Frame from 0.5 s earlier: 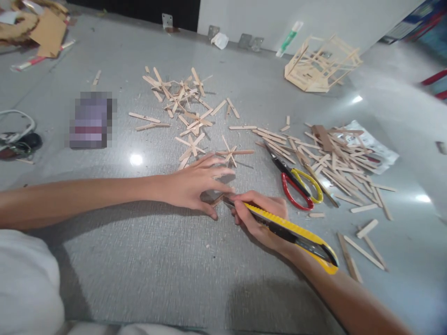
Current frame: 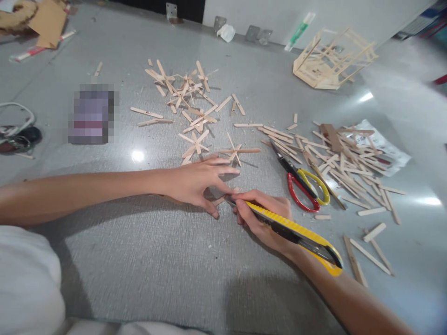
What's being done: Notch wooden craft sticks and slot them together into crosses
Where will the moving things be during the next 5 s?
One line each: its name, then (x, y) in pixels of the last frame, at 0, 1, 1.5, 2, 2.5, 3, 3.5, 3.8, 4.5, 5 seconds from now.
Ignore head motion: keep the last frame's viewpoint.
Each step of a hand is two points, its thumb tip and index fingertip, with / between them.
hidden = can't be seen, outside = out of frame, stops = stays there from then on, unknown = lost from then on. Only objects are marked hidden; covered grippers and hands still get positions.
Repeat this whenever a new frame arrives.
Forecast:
yellow utility knife: (291, 232) (288, 230) (284, 236) (285, 241) (293, 236) (289, 232) (282, 243) (287, 241) (288, 231) (289, 229)
short wooden craft stick: (219, 201) (218, 201) (219, 200) (220, 200) (220, 199) (220, 200) (220, 199) (221, 198) (231, 201) (231, 201)
left hand: (219, 221)/(239, 199) (219, 221)/(238, 199) (219, 216)/(236, 200) (219, 214)/(233, 200) (219, 215)/(236, 199) (220, 215)/(234, 201) (218, 213)/(233, 200) (219, 209)/(234, 194) (235, 220)/(230, 187) (236, 216)/(229, 188)
right hand: (238, 200)/(233, 205) (236, 200)/(232, 204) (233, 202)/(232, 208) (236, 204)/(232, 212) (237, 201)/(239, 213) (235, 200)/(235, 209) (234, 206)/(233, 211) (237, 206)/(237, 214) (240, 195)/(242, 206) (240, 193)/(241, 206)

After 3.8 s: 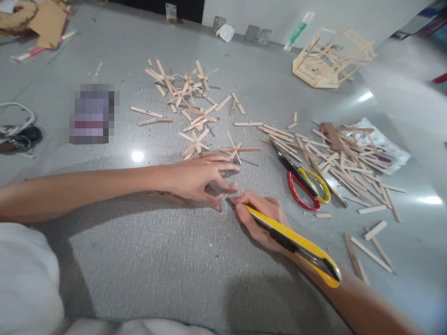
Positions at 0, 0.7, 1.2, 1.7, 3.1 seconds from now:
yellow utility knife: (288, 238) (289, 229) (290, 227) (288, 226) (299, 225)
short wooden craft stick: (221, 196) (232, 200) stops
left hand: (220, 208)/(234, 193) (236, 218)/(231, 186) (236, 214)/(229, 187) (236, 212)/(229, 187) (218, 192)/(216, 197)
right hand: (238, 204)/(238, 212) (240, 193)/(242, 204) (240, 192)/(242, 204) (239, 190)/(244, 207) (245, 189)/(251, 209)

